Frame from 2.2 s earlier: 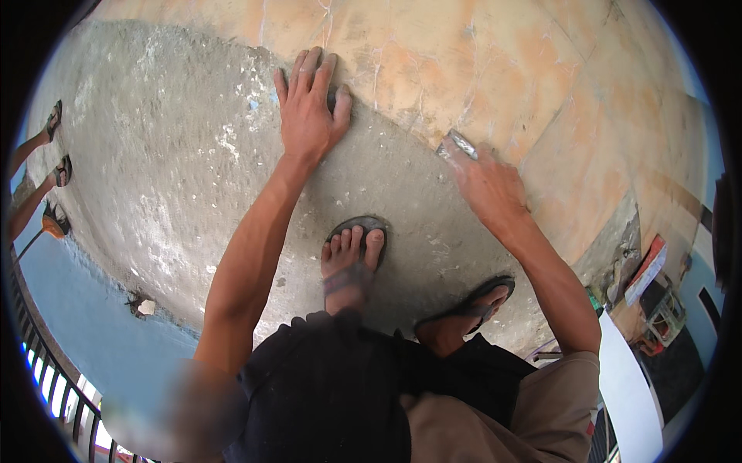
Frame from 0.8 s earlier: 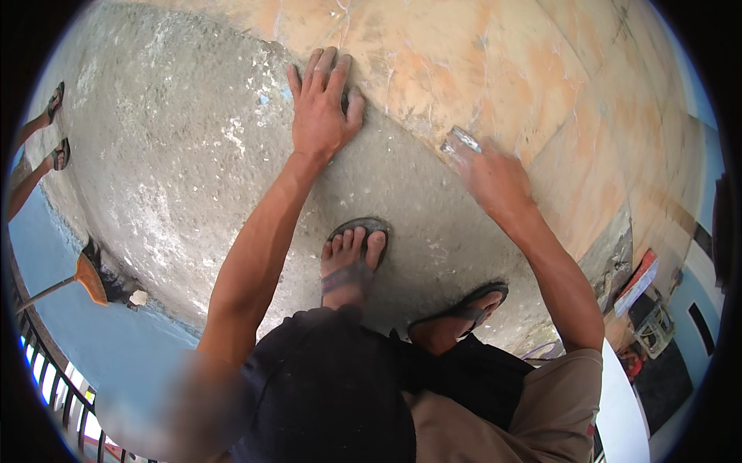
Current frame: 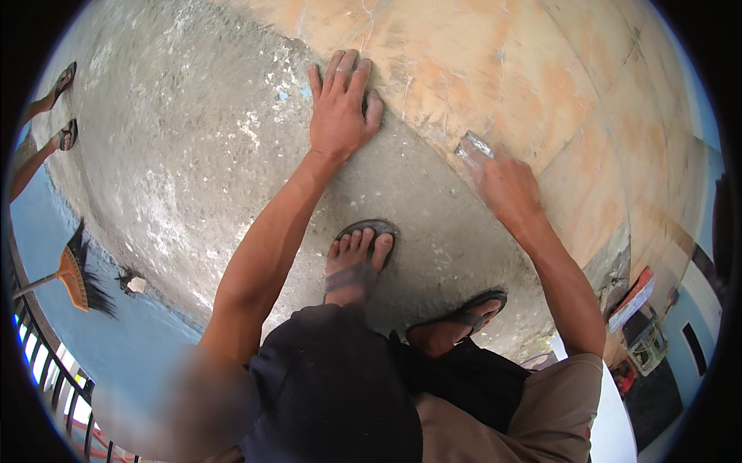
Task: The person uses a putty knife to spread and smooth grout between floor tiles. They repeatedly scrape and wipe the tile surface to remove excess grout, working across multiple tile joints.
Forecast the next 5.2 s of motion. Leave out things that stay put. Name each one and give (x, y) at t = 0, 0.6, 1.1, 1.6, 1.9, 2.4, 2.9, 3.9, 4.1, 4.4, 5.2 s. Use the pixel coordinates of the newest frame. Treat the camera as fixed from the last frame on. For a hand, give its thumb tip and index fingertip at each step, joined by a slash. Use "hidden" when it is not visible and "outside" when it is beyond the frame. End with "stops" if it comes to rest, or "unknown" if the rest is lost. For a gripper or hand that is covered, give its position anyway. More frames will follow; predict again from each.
wooden-handled putty knife: (490, 167) (454, 142) (468, 161) (479, 167) (485, 179) (482, 171) (470, 155) (471, 176) (471, 154) (466, 164) (459, 158)
right hand: (470, 160)/(465, 141) (439, 146)/(432, 122) (446, 154)/(441, 133) (459, 161)/(454, 139) (466, 171)/(461, 148) (467, 167)/(463, 142) (455, 153)/(457, 127) (450, 154)/(457, 136) (448, 144)/(455, 126) (444, 152)/(452, 134) (440, 143)/(446, 126)

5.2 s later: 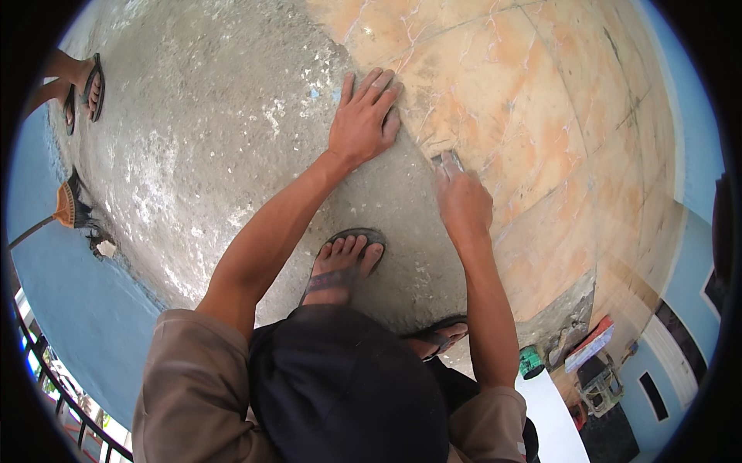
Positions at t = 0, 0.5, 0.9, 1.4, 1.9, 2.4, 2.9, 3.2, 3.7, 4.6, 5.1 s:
wooden-handled putty knife: (457, 189) (476, 202) (500, 183) (513, 158) (483, 145) (467, 138) (485, 135) (478, 137) (494, 143) (523, 165) (501, 189)
left hand: (392, 112)/(399, 85) (392, 114)/(399, 85) (390, 113)/(399, 85) (384, 111)/(397, 84) (387, 109)/(400, 83) (385, 111)/(396, 86) (383, 108)/(396, 83) (385, 109)/(397, 83) (382, 106)/(396, 84) (384, 106)/(394, 81) (449, 181)/(461, 167)
right hand: (443, 172)/(451, 157) (461, 183)/(466, 170) (476, 169)/(475, 156) (482, 153)/(476, 142) (453, 148)/(453, 144) (441, 143)/(435, 133) (462, 134)/(464, 130) (463, 140)/(460, 133) (473, 146)/(467, 138) (498, 162)/(496, 141) (480, 191)/(482, 185)

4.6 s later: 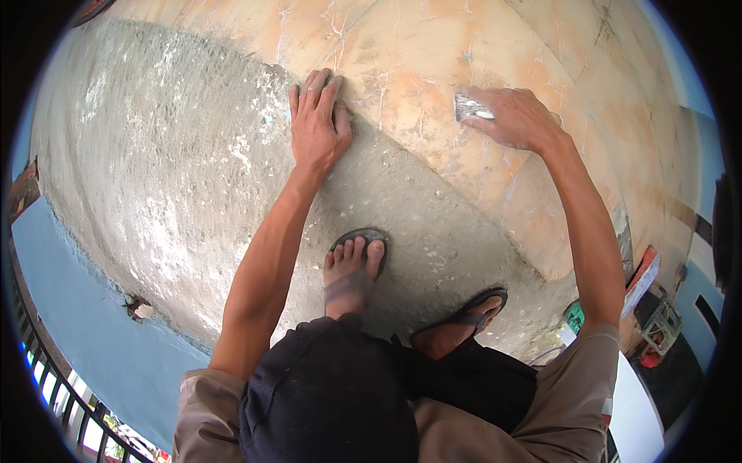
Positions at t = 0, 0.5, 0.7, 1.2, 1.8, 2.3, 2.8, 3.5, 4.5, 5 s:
wooden-handled putty knife: (503, 113) (487, 147) (495, 141) (505, 149) (533, 175) (515, 189) (510, 193) (511, 189) (486, 166) (476, 162)
left hand: (340, 105)/(340, 78) (429, 156)/(437, 138) (441, 149)/(441, 146) (462, 158)/(459, 164) (434, 148)/(433, 138) (405, 127)/(409, 102) (406, 126)/(411, 103) stops
right hand: (476, 120)/(467, 99) (466, 156)/(467, 149) (478, 140)/(483, 127) (478, 159)/(474, 159) (503, 177)/(504, 170) (485, 187)/(487, 185) (479, 190)/(481, 189) (472, 195)/(476, 194) (468, 166)/(469, 164) (455, 169)/(457, 164)

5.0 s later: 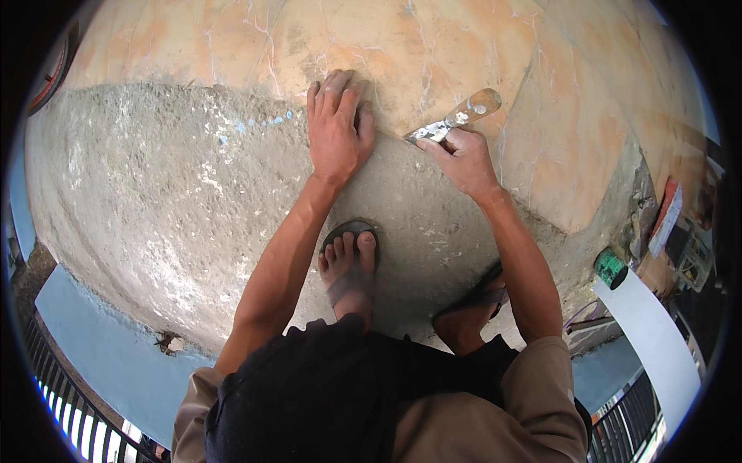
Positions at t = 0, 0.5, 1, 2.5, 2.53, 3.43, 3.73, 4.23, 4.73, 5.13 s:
wooden-handled putty knife: (453, 120) (491, 85) (500, 68) (482, 85) (495, 83) (507, 120) (505, 137) (509, 148) (579, 143) (557, 141)
right hand: (431, 134)/(434, 128) (443, 110)/(444, 107) (444, 87)/(447, 84) (449, 109)/(449, 106) (455, 101)/(454, 99) (473, 133)/(473, 129) (472, 145)/(471, 143) (485, 152)/(485, 149) (540, 134)/(537, 139) (521, 131)/(516, 139)

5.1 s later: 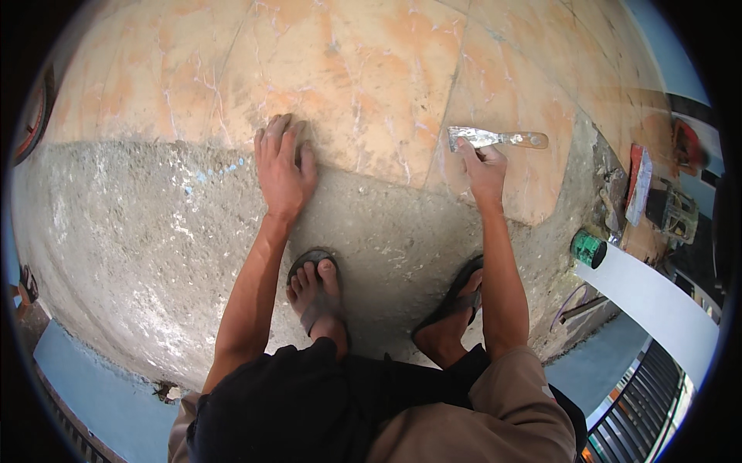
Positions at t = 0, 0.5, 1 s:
wooden-handled putty knife: (499, 139) (478, 116) (465, 124)
right hand: (461, 138)/(459, 147) (445, 126)/(444, 123) (433, 138)/(430, 134)

